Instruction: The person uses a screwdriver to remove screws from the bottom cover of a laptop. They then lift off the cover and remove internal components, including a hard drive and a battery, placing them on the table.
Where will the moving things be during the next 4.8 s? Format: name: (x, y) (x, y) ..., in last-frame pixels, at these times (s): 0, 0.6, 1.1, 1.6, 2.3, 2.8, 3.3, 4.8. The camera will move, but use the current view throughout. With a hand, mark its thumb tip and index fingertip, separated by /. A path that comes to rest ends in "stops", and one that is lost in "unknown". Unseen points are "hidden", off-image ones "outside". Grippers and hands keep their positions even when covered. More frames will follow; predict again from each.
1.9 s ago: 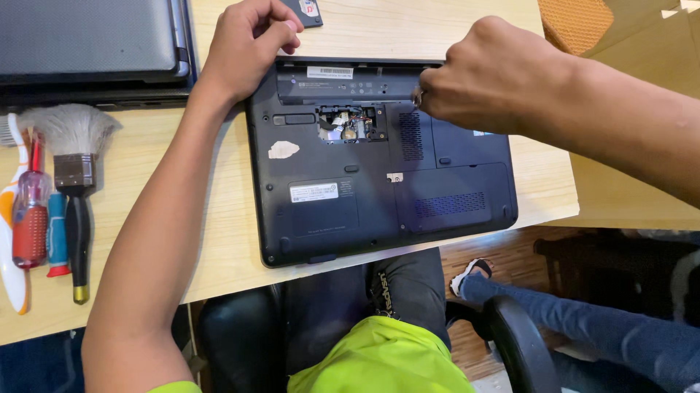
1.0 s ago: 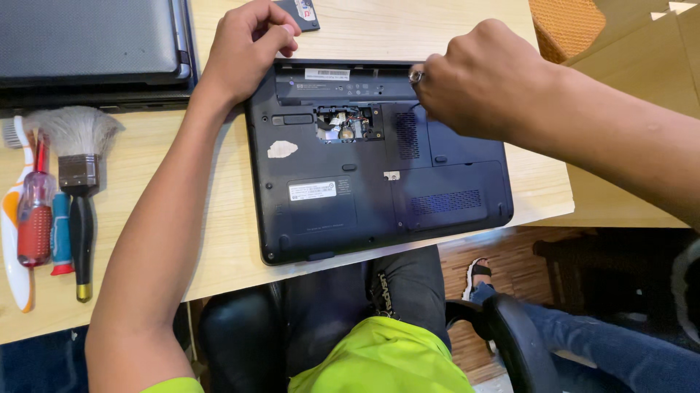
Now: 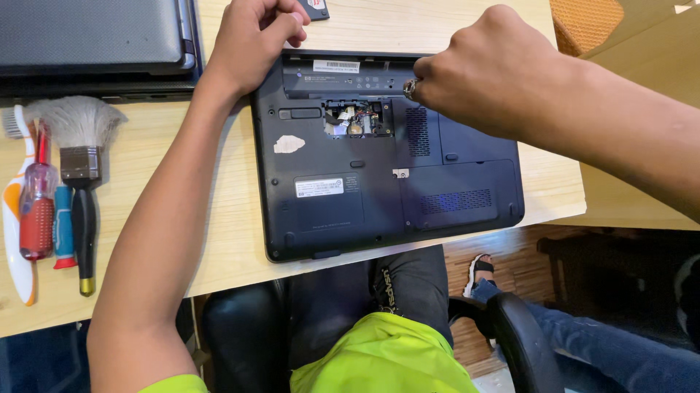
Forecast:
small red precision screwdriver: hidden hidden (424, 103) (438, 92) (418, 94) (430, 99) (421, 96) (429, 92)
left hand: (296, 22)/(303, 28) (297, 21)/(304, 28) (298, 23)/(303, 30) (296, 22)/(303, 29) (296, 20)/(301, 27) (299, 23)/(300, 35) (298, 23)/(299, 34) (295, 29)/(295, 45)
right hand: (471, 70)/(461, 94) (456, 78)/(419, 87) (466, 69)/(462, 92) (425, 105)/(444, 85) (424, 99)/(435, 98) (433, 104)/(432, 83) (428, 99)/(433, 87) (422, 95)/(446, 98)

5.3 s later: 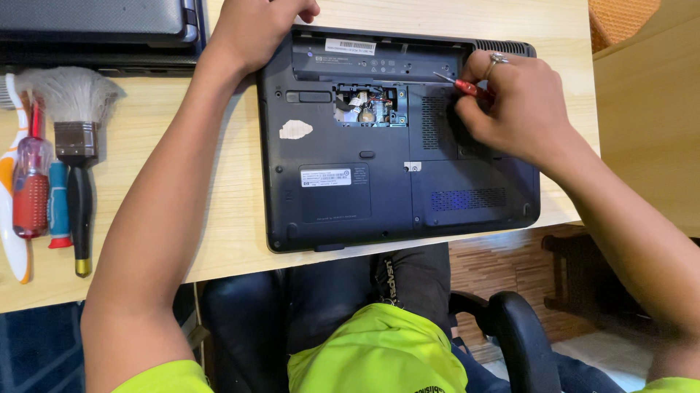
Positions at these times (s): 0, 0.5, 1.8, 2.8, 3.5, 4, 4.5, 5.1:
small red precision screwdriver: (466, 87) (458, 114) (514, 85) (543, 167) stops
left hand: (307, 8)/(304, 25) (304, 5)/(305, 21) outside (430, 109)/(425, 89) (415, 102)/(411, 93) (435, 80)/(413, 77) (427, 74)/(402, 77) (434, 60)/(411, 84)
right hand: (469, 99)/(476, 91) (436, 115)/(440, 104) (511, 91)/(505, 79) (536, 171)/(536, 167) (537, 171)/(534, 168) stops

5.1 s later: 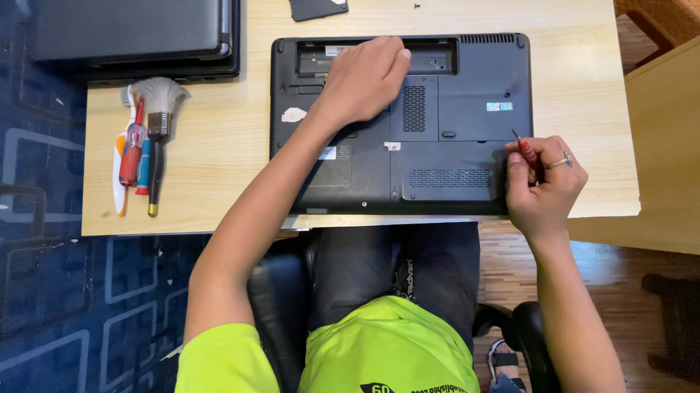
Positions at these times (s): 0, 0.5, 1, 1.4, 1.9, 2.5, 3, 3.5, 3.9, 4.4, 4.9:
small red precision screwdriver: (527, 151) (528, 150) (529, 152) (530, 150) (529, 151) (384, 148) outside outside (464, 55) (476, 122) (414, 138)
black vented memory cover panel: (415, 109) (415, 109) (416, 129) (363, 69) (324, 75) (363, 100) outside outside stops
left hand: (403, 52)/(391, 75) (438, 38)/(423, 79) (453, 50)/(414, 84) outside/(365, 39) outside/(348, 32) outside/(356, 34) outside/(294, 4) outside/(304, 12) outside/(299, 19) outside/(302, 23) (305, 2)/(303, 22)
right hand: (520, 153)/(516, 152) (521, 153)/(516, 152) (521, 153)/(513, 152) (523, 153)/(519, 155) (523, 154)/(518, 154) (370, 149)/(386, 130) outside (498, 7)/outside (469, 61)/(463, 51) (482, 131)/(477, 119) (418, 141)/(426, 132)

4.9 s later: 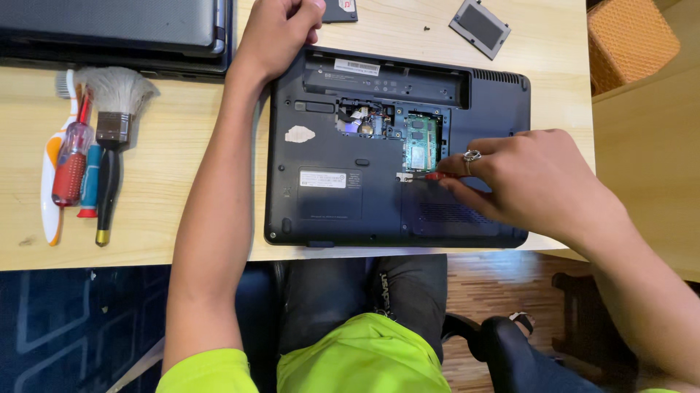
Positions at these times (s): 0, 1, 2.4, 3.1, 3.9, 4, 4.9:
small red precision screwdriver: (435, 176) (417, 169) hidden hidden hidden hidden hidden
left hand: (319, 6)/(312, 27) (321, 6)/(303, 27) (319, 13)/(297, 18) (316, 31)/(304, 35) (317, 19)/(309, 34) (317, 26)/(312, 37) (313, 26)/(309, 37)
right hand: (444, 181)/(446, 169) (443, 168)/(461, 174) (407, 182)/(463, 180) (449, 166)/(450, 180) (439, 168)/(441, 183) (445, 165)/(446, 190) (459, 166)/(455, 188)

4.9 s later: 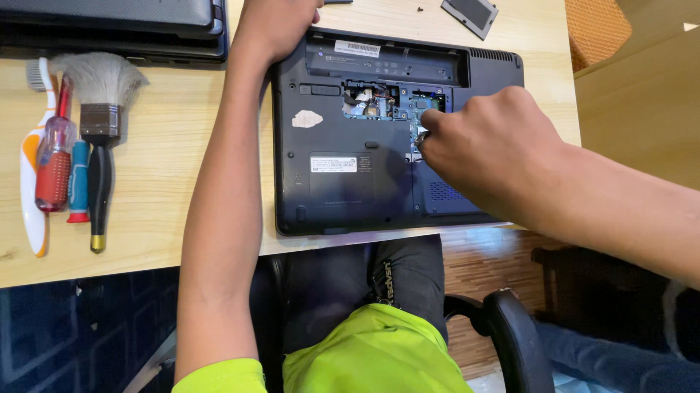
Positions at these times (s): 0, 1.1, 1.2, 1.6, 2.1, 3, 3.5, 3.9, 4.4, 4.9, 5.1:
small red precision screwdriver: hidden hidden hidden (587, 256) (507, 257) (507, 164) (489, 164) (460, 157) hidden hidden hidden
left hand: (311, 9)/(307, 21) outside/(315, 14) outside/(318, 13) outside (422, 155)/(409, 159) (402, 156)/(403, 148) (429, 152)/(408, 146) (410, 150)/(403, 152) (406, 154)/(399, 156) (405, 157)/(397, 157) (404, 160)/(394, 157)
right hand: (475, 142)/(473, 164) (461, 142)/(474, 161) (444, 150)/(478, 160) (593, 262)/(601, 267) (507, 258)/(504, 265) (512, 164)/(508, 170) (495, 167)/(496, 163) (465, 159)/(467, 154) (419, 151)/(454, 161) (424, 145)/(455, 154) (446, 136)/(453, 158)

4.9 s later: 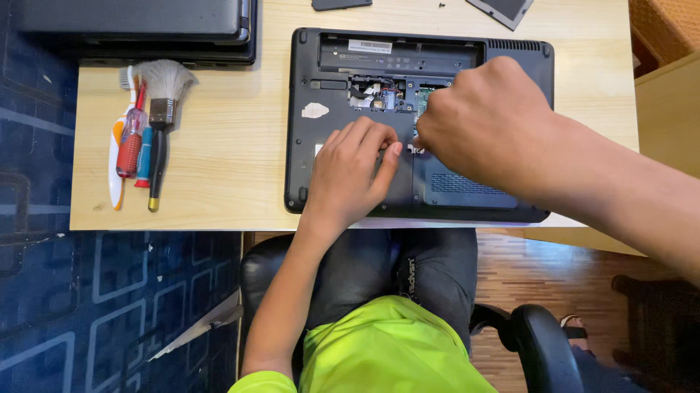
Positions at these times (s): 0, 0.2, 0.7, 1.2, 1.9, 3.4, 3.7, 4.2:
small red precision screwdriver: hidden hidden hidden hidden hidden (478, 147) (472, 149) (475, 184)
left hand: (397, 147)/(391, 148) (396, 150)/(389, 148) (406, 162)/(396, 162) (406, 163)/(401, 145) (408, 161)/(404, 143) (395, 153)/(408, 159) (407, 146)/(415, 141) (416, 145)/(411, 140)
right hand: (423, 138)/(455, 147) (443, 128)/(448, 149) (431, 134)/(439, 148) (445, 142)/(453, 160) (445, 145)/(449, 167) (478, 145)/(516, 154) (471, 151)/(506, 152) (475, 189)/(494, 182)

